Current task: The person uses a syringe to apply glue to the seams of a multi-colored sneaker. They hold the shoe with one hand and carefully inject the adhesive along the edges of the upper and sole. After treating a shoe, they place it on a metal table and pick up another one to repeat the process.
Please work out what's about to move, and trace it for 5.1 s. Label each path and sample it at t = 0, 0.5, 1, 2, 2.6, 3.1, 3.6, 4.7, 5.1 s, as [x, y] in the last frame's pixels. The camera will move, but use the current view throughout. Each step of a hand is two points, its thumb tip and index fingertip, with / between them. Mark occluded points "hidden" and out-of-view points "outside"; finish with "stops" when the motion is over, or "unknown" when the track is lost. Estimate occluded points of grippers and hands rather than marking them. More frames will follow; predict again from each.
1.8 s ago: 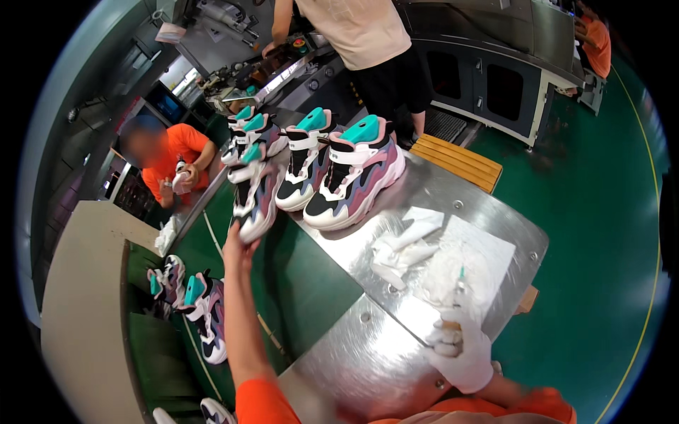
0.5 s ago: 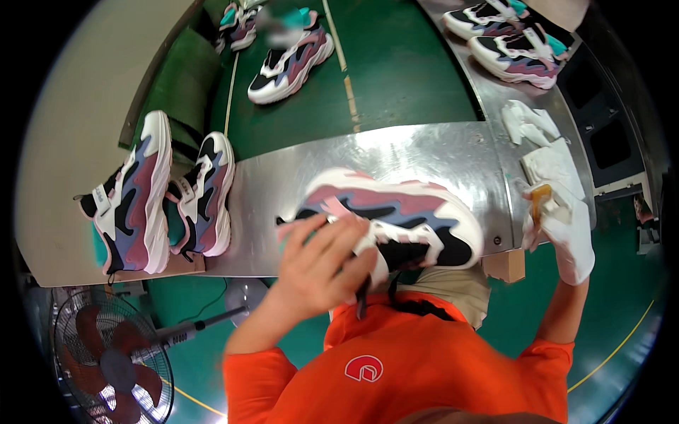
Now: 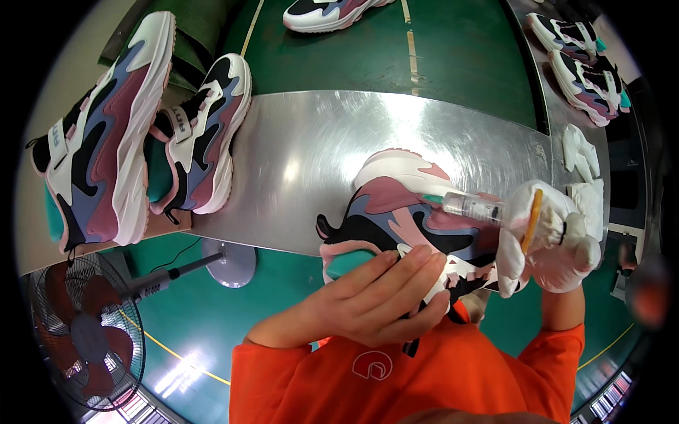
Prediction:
glue syringe with green tip: [480, 209] [489, 214] [509, 224] [554, 243] [564, 255] [561, 257] [563, 267] [538, 255] [529, 246]
multi-colored high-top sneaker: [408, 223] [414, 221] [429, 226] [446, 235] [445, 237] [457, 232] [461, 230] [498, 210] [503, 190]
left hand: [426, 297]/[435, 295] [426, 294]/[437, 298] [435, 299]/[438, 294] [419, 285]/[428, 288] [407, 275]/[412, 280] [423, 283]/[430, 282] [429, 285]/[447, 283] [468, 243]/[477, 187] [494, 207]/[482, 142]
right hand: [597, 261]/[502, 220] [551, 256]/[508, 227] [577, 275]/[523, 234] [618, 273]/[563, 255] [630, 289]/[563, 267] [608, 298]/[557, 264] [596, 307]/[550, 272] [507, 342]/[529, 277] [495, 328]/[525, 274]

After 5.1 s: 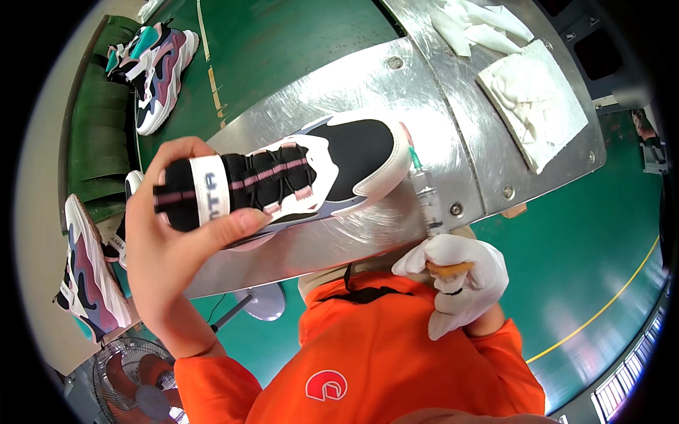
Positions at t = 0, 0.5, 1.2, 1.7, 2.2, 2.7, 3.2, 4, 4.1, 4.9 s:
glue syringe with green tip: [429, 204] [426, 193] [533, 147] [550, 202] outside [204, 138] [301, 145] [376, 194] [396, 193] [422, 189]
multi-colored high-top sneaker: [286, 178] [275, 173] [281, 195] [249, 298] [237, 307] [241, 204] [263, 193] [271, 193] [272, 193] [257, 188]
left hand: [259, 217]/[215, 162] [234, 184]/[207, 131] [407, 174]/[398, 140] [161, 258]/[138, 125] [152, 240]/[141, 70] [115, 154]/[143, 90] [149, 141]/[178, 111] [148, 143]/[174, 120] [149, 139]/[177, 120] [162, 139]/[188, 138]
right hand: [409, 330]/[426, 250] [408, 324]/[421, 239] [498, 197]/[522, 152] [623, 334]/[573, 232] unknown

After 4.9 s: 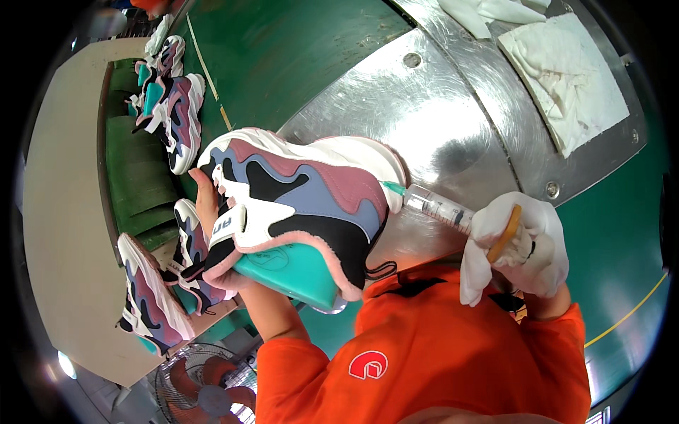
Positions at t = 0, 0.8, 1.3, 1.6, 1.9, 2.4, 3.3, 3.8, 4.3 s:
glue syringe with green tip: [443, 210] [422, 193] [420, 192] [422, 202] [422, 217] [413, 242] [535, 133] [569, 138] [557, 131]
multi-colored high-top sneaker: [297, 207] [290, 216] [310, 222] [316, 220] [334, 221] [364, 223] [292, 173] [193, 84] [197, 91]
left hand: [197, 180]/[222, 172] [240, 257]/[244, 238] [270, 290]/[288, 275] [291, 303]/[312, 287] [327, 317]/[342, 297] [383, 333]/[392, 303] [278, 272]/[315, 250] [192, 82]/[175, 96] outside
right hand: [508, 302]/[466, 225] [468, 297]/[442, 221] [467, 282]/[438, 217] [464, 288]/[434, 223] [461, 297]/[434, 235] [457, 336]/[436, 235] [507, 291]/[549, 146] [498, 189]/[549, 144] [480, 196]/[527, 145]

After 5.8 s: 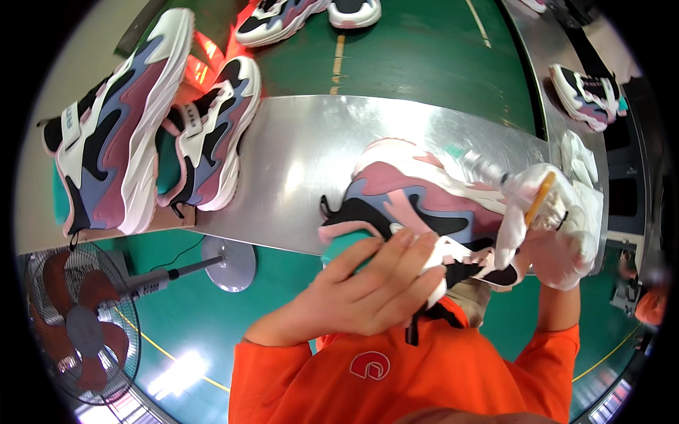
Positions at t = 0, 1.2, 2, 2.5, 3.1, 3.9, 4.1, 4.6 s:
glue syringe with green tip: [491, 172] outside [520, 205] [466, 186] [493, 205] [527, 219] [536, 223] [552, 230]
multi-colored high-top sneaker: [419, 212] [425, 200] [430, 215] [402, 205] [422, 211] [436, 216] [443, 216] [450, 221]
left hand: [419, 280]/[431, 266] [439, 285]/[456, 254] [414, 272]/[434, 263] [423, 273]/[435, 265] [417, 270]/[425, 266] [411, 268]/[420, 263] [415, 263]/[429, 256] [408, 263]/[420, 257]
right hand: [567, 237]/[506, 178] [388, 20]/outside [600, 267]/[546, 219] [568, 228]/[484, 200] [576, 203]/[532, 205] [612, 231]/[558, 224] [617, 242]/[562, 231] [625, 262]/[562, 249]

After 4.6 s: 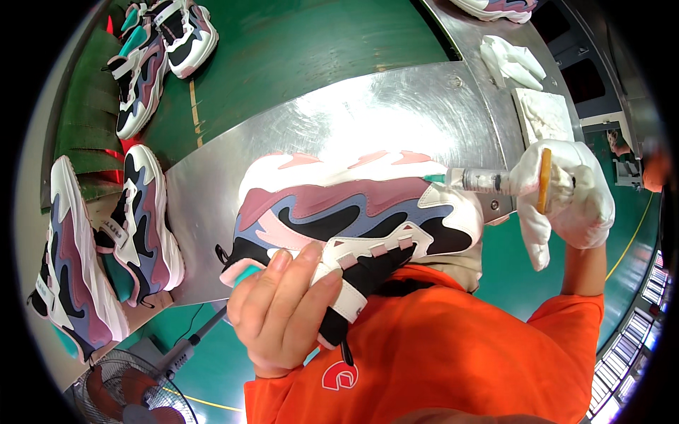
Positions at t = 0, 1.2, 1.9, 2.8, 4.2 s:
glue syringe with green tip: [484, 181] [526, 193] [541, 213] [496, 199] [539, 170]
multi-colored high-top sneaker: [345, 226] [360, 222] [375, 219] [392, 182] [397, 167]
left hand: [325, 283]/[332, 274] [371, 286]/[343, 288] [383, 286]/[355, 287] [373, 249]/[343, 194] [374, 224]/[339, 160]
right hand: [613, 200]/[517, 191] [597, 224]/[529, 210] [597, 255]/[544, 235] [488, 301]/[499, 231] [521, 244]/[534, 189]

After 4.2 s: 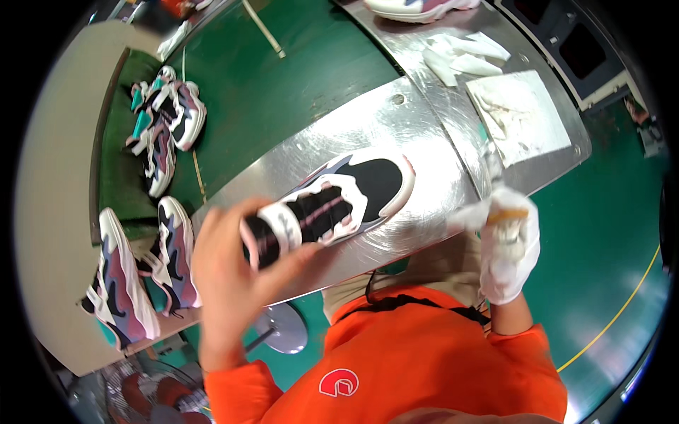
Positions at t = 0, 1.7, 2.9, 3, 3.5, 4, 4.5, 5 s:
glue syringe with green tip: [493, 170] [477, 216] [504, 135] [495, 125] [488, 120] [293, 212] [259, 175] [238, 172]
multi-colored high-top sneaker: [327, 204] [333, 246] [344, 207] [329, 218] [249, 264] [233, 282] [226, 265] [239, 234]
left hand: [303, 253]/[262, 210] [331, 306]/[289, 282] [274, 261]/[302, 179] [298, 204]/[347, 146] [236, 216]/[233, 153] [192, 234]/[190, 173] [191, 219]/[196, 148] [171, 198]/[184, 155]
right hand: [481, 258]/[492, 193] [558, 271]/[497, 227] [470, 186]/[497, 138] [454, 181]/[478, 137] [458, 168]/[480, 126] [535, 338]/[359, 221] [477, 221]/[323, 149] [285, 182]/[289, 175]

